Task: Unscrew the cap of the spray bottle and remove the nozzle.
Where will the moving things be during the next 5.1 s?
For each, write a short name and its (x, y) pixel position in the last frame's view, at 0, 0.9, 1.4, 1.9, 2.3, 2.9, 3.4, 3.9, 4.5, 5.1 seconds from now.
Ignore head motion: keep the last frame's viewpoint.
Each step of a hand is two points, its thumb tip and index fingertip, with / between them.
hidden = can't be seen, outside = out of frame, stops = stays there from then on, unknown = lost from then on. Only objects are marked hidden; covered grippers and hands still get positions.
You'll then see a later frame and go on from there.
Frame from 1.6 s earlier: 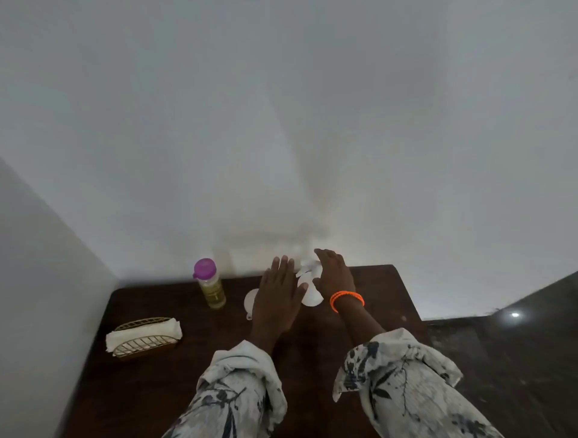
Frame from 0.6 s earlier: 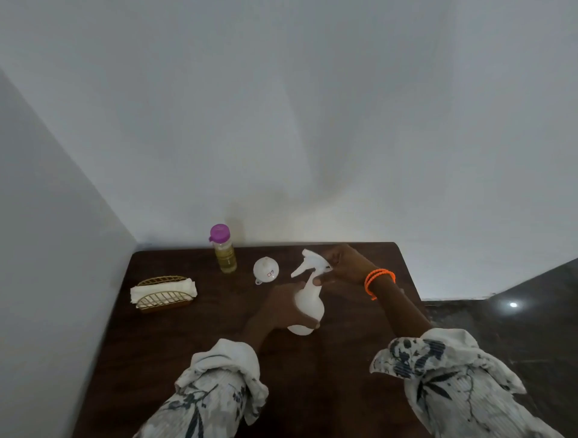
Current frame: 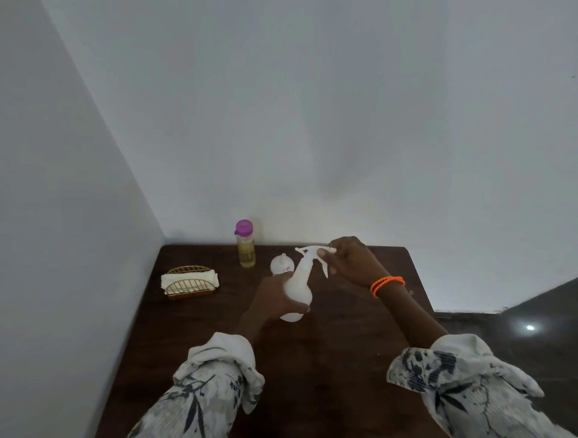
white spray bottle body: (295, 294) (296, 307) (301, 296) (288, 297) (302, 295) (299, 321) (290, 321) (294, 317) (285, 307) (285, 306)
white trigger nozzle with tube: (316, 254) (324, 273) (330, 264) (317, 269) (327, 261) (318, 263) (308, 273) (316, 263) (367, 259) (370, 266)
left hand: (311, 308)/(290, 272) (309, 323)/(301, 289) (314, 311)/(301, 276) (301, 312)/(286, 284) (313, 313)/(299, 276) (302, 332)/(309, 311) (297, 334)/(299, 311) (304, 333)/(302, 305) (298, 325)/(287, 292) (296, 320)/(284, 287)
right hand: (320, 247)/(336, 270) (316, 292)/(316, 283) (317, 264)/(319, 268) (324, 275)/(340, 270) (303, 267)/(325, 267) (310, 286)/(306, 274) (305, 262)/(309, 275) (313, 281)/(317, 267) (362, 258)/(361, 261) (367, 254)/(364, 256)

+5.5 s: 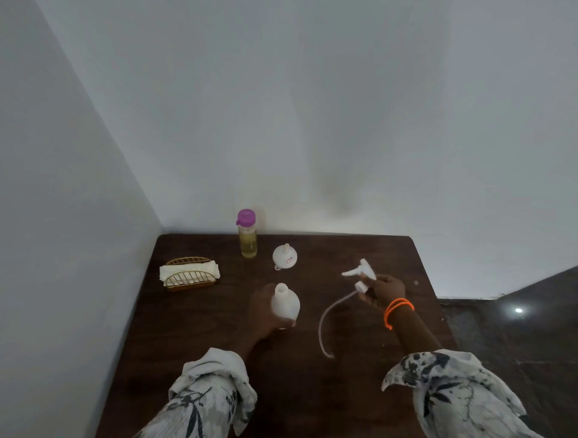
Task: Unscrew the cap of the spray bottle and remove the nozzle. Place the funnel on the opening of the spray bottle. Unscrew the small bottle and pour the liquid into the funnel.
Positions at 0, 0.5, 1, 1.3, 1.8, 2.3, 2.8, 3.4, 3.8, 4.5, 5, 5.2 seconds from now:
white spray bottle body: (285, 305) (293, 312) (287, 318) stops
white trigger nozzle with tube: (363, 274) (323, 300) (324, 307) stops
white funnel: (284, 256) (284, 256) (284, 256) (284, 256) (286, 261) (299, 254) (299, 283) (294, 298) stops
small clear bottle: (247, 241) (247, 241) (247, 241) (247, 241) (247, 241) (247, 241) (247, 241) (247, 241) (247, 241) (257, 243) (293, 218) (298, 224)
purple bottle cap: (246, 218) (246, 218) (246, 218) (246, 218) (246, 218) (246, 218) (246, 218) (246, 218) (246, 218) (251, 216) (283, 166) (286, 162)
left hand: (298, 324)/(282, 289) (304, 334)/(289, 292) (254, 306)/(258, 280) (275, 277)/(270, 258) (279, 278)/(276, 257) (288, 249)/(287, 243) (284, 280)/(284, 274) (280, 299)/(278, 293) (255, 264)/(250, 265) (264, 229)/(254, 227) (275, 175)/(279, 171) (291, 161)/(301, 145)
right hand: (360, 277)/(363, 279) (323, 305)/(330, 304) (322, 279)/(331, 293) (294, 261)/(295, 255) (304, 241)/(299, 257) (310, 253)/(310, 248) (313, 283)/(312, 277) (310, 289)/(308, 288) (296, 255)/(296, 259) (261, 249)/(264, 229) (283, 208)/(283, 198) (291, 208)/(282, 202)

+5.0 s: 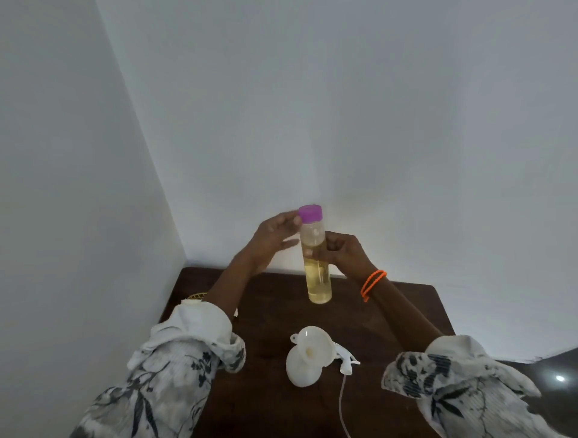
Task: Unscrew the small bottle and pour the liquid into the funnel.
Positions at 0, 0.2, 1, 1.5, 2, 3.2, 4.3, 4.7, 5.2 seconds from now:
small clear bottle: (316, 262) (321, 269) (346, 267) (345, 264) (349, 270) (346, 278) (347, 280) (347, 276) (360, 313)
purple bottle cap: (310, 213) (316, 211) (338, 206) (336, 205) (341, 211) (339, 221) (353, 223) (316, 264) (280, 303)
left hand: (303, 222)/(306, 217) (321, 211)/(330, 197) (350, 212)/(337, 200) (366, 206)/(342, 189) (359, 215)/(347, 189) (360, 234)/(353, 202) (364, 234)/(375, 211) (338, 200)/(335, 208) (301, 288)/(293, 292)
right hand: (308, 253)/(308, 242) (318, 255)/(308, 248) (337, 254)/(334, 248) (331, 256)/(335, 241) (335, 264)/(340, 249) (332, 269)/(338, 254) (341, 270)/(344, 257) (337, 278)/(341, 263) (348, 326)/(352, 306)

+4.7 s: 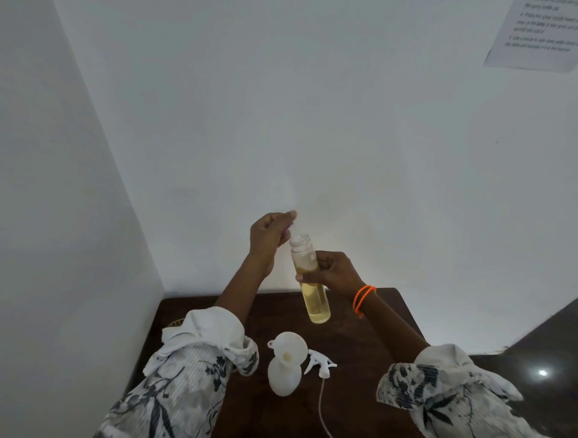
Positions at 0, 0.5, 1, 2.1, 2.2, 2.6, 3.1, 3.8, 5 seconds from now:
small clear bottle: (310, 279) (325, 311) (331, 343) (331, 339) (331, 339) (332, 336) (333, 332) (334, 328) (335, 322)
purple bottle cap: (281, 271) (256, 312) (255, 357) (254, 364) (253, 365) (253, 364) (252, 366) (249, 368) (248, 371)
left hand: (292, 215)/(291, 222) (273, 297)/(267, 302) (275, 335)/(267, 346) (270, 344)/(267, 350) (271, 343)/(267, 349) (270, 345)/(268, 351) (270, 346)/(267, 352) (270, 350)/(265, 354) (269, 353)/(265, 357)
right hand: (298, 279)/(301, 267) (314, 321)/(317, 304) (321, 357)/(313, 330) (327, 352)/(314, 322) (327, 350)/(314, 321) (329, 345)/(315, 318) (328, 338)/(313, 314) (329, 337)/(314, 311) (328, 336)/(312, 305)

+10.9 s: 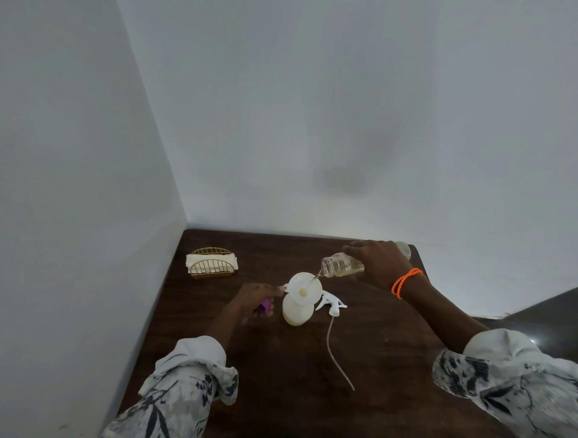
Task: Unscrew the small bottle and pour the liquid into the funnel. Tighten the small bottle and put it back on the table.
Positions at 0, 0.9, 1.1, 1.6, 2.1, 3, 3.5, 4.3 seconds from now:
small clear bottle: (365, 259) (365, 260) (364, 259) (361, 264) (337, 255) (319, 246) (320, 239) (316, 237)
purple bottle cap: (264, 306) (261, 309) (260, 309) (254, 298) (286, 219) (310, 198) (301, 189) (313, 186)
left hand: (282, 294)/(279, 297) (280, 297)/(277, 300) (279, 295)/(276, 299) (264, 279)/(267, 286) (296, 211)/(290, 211) (321, 202)/(315, 191) (324, 182)/(304, 182) (309, 183)/(312, 174)
right hand: (353, 271)/(341, 244) (355, 271)/(341, 245) (356, 270)/(341, 246) (350, 273)/(342, 247) (326, 257)/(344, 254) (307, 240)/(320, 233) (302, 230)/(316, 224) (303, 224)/(319, 224)

